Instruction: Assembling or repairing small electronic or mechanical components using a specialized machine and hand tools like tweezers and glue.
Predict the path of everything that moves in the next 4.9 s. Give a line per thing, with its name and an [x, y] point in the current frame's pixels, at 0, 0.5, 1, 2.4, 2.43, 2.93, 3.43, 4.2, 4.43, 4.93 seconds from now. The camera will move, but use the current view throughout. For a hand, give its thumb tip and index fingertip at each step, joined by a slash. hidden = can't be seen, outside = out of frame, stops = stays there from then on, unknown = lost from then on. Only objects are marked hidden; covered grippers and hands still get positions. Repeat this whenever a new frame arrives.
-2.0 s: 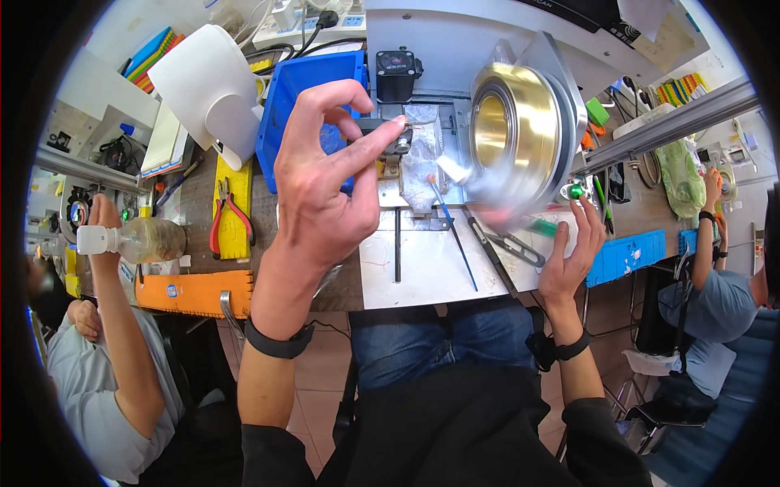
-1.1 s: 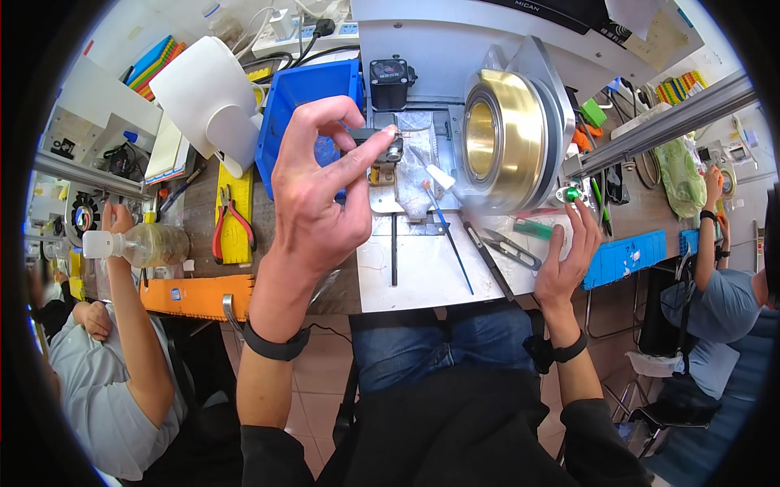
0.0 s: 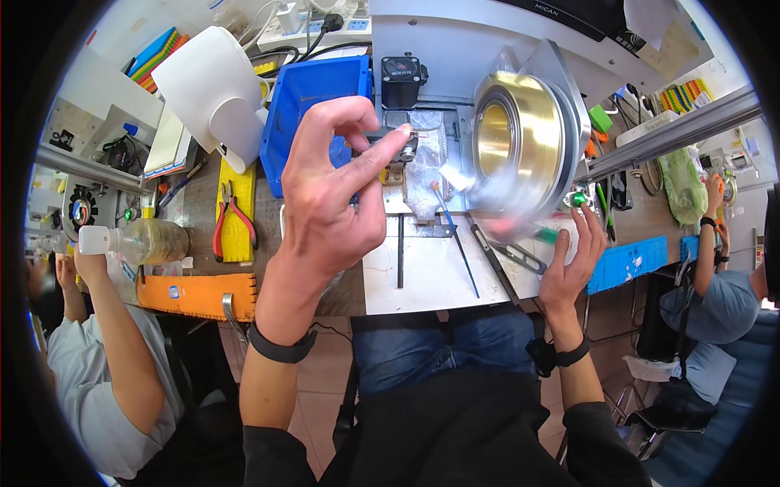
left hand: [360, 171]/[410, 131] [361, 174]/[409, 133] [360, 175]/[407, 131] [369, 167]/[399, 136] [371, 162]/[394, 135] [373, 155]/[364, 146] [385, 146]/[382, 141] [363, 172]/[368, 162] [400, 169]/[429, 148] [397, 132]/[397, 127]

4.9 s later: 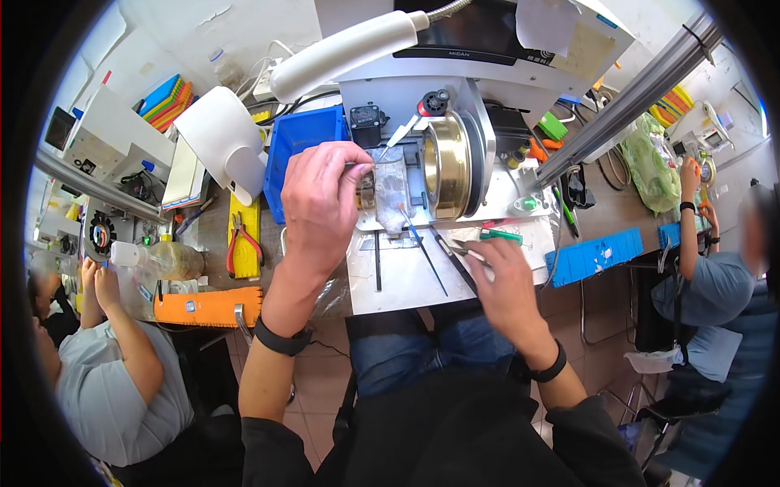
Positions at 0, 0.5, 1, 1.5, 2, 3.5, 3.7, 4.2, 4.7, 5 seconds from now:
metal thread snips: [477, 257] [473, 251] [396, 192] [396, 194] [395, 207] [496, 262] stops
left hand: [362, 166]/[361, 162] [362, 157]/[361, 157] [370, 147]/[370, 146] [369, 146]/[371, 144] [360, 139]/[361, 137] [371, 200]/[359, 199] [369, 196]/[360, 198] [372, 195]/[366, 202] [374, 162]/[355, 121] [373, 161]/[372, 128]
right hand: [473, 261]/[475, 246] [472, 267]/[470, 241] [395, 201]/[396, 174] [392, 195]/[393, 172] [394, 212]/[391, 189] [393, 178]/[382, 177] [394, 166]/[386, 172] stops

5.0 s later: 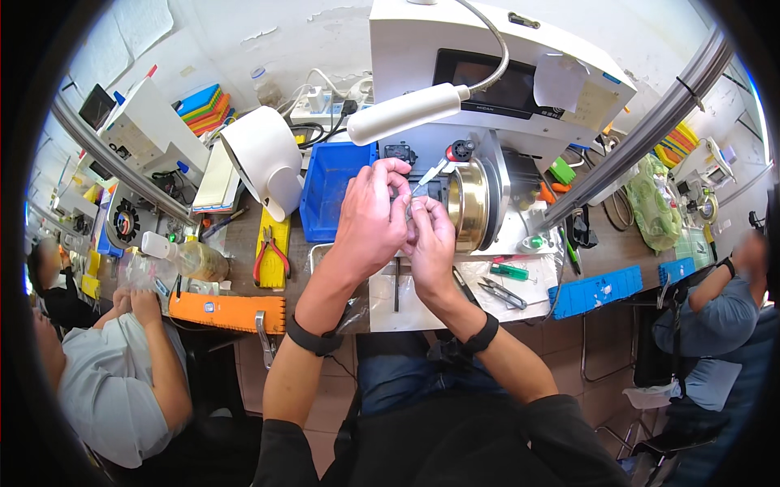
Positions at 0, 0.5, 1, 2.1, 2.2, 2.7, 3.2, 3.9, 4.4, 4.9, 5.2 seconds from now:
white glue bottle with blue nozzle: hidden hidden hidden hidden hidden [709, 168] [558, 270] [493, 260] stops
tiny thread-wrapped metal component: [407, 198] [408, 197] [417, 195] [415, 252] [415, 253] stops
left hand: [400, 195]/[402, 167] [399, 197]/[404, 172] [404, 208]/[414, 188] [403, 258]/[389, 248] [403, 259]/[388, 248] [399, 260]/[385, 248] [413, 267]/[392, 252] [413, 262]/[391, 258] [415, 264]/[387, 264] unknown
right hand: [417, 202]/[411, 203] [498, 155]/[509, 132] [472, 165]/[469, 135] [643, 154]/[659, 158] [633, 146]/[644, 149] [701, 162]/[696, 160] [604, 273]/[545, 250] [526, 262]/[491, 248] [524, 264]/[493, 247] stops

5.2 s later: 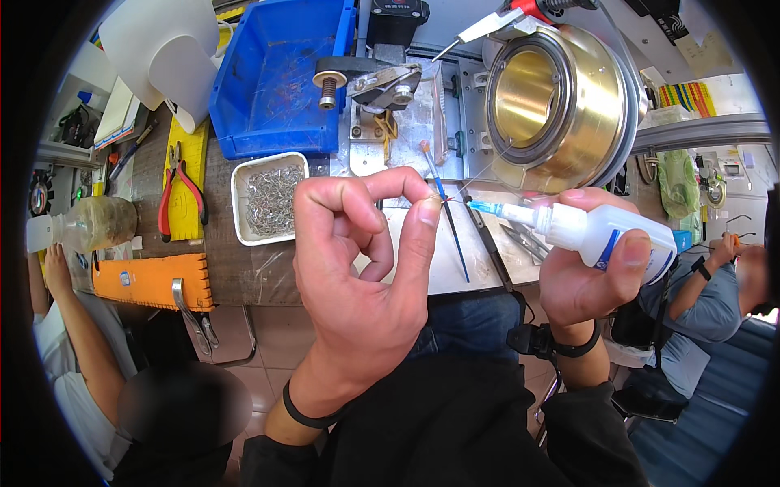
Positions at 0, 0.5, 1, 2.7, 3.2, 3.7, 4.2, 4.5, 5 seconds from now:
white glue bottle with blue nozzle: [607, 237] [606, 237] [603, 236] [444, 295] stops
green lighter: hidden hidden hidden [530, 212] [507, 307] [487, 305] [487, 305] [487, 307] [556, 228]
tiny thread-wrapped metal component: [444, 200] [444, 199] [445, 201] [426, 189] [436, 194] [436, 195] [436, 194] [435, 196] [441, 197]
left hand: [431, 210]/[373, 212] [428, 209]/[375, 213] [427, 210]/[374, 220] [408, 201]/[369, 205] [420, 201]/[373, 204] [421, 200]/[371, 205] [418, 197]/[371, 205] [419, 200]/[371, 209] [426, 199]/[381, 214]
right hand: [638, 248]/[567, 192] [640, 243]/[562, 192] [640, 240]/[570, 190] [528, 224]/[528, 204] [496, 264]/[487, 321] [478, 267]/[475, 315] [476, 267]/[474, 317] [477, 267]/[474, 317] [541, 220]/[557, 210]

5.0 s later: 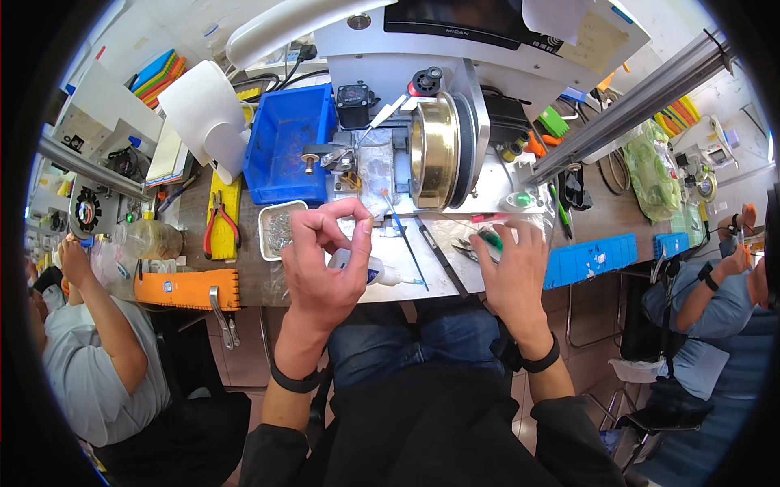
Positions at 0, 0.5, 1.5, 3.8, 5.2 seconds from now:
white glue bottle with blue nozzle: [373, 270] [384, 263] [472, 224] [479, 223] [509, 234]
right hand: [484, 237]/[500, 228] [398, 284]/[400, 257] [529, 226]/[472, 205] [529, 216]/[482, 197] [565, 225]/[516, 220]

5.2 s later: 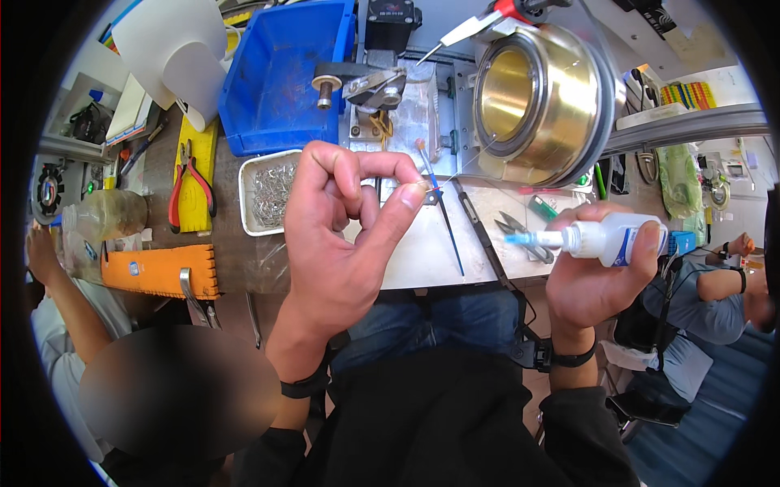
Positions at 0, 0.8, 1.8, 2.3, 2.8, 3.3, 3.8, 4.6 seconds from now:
white glue bottle with blue nozzle: [609, 239] [740, 154] hidden hidden hidden hidden hidden hidden
black utility knife: [483, 236] [483, 236] [483, 236] [490, 282] [561, 282] [516, 266] [511, 269] [499, 283]
tiny thread-wrapped metal component: [430, 187] [397, 184] [413, 186] [427, 190] [432, 192] [432, 194] stops
left hand: [416, 195]/[354, 189] [383, 191]/[332, 195] [398, 192]/[343, 204] [412, 196]/[362, 203] [417, 196]/[366, 203] [419, 198]/[367, 211] [417, 199]/[366, 213] [409, 206]/[365, 219]
right hand: [662, 238]/[604, 215] [744, 145]/[727, 143] [522, 260]/[508, 238] [507, 288]/[493, 272] [555, 286]/[569, 243] [508, 267]/[507, 233] [504, 274]/[497, 242] [497, 286]/[489, 257]

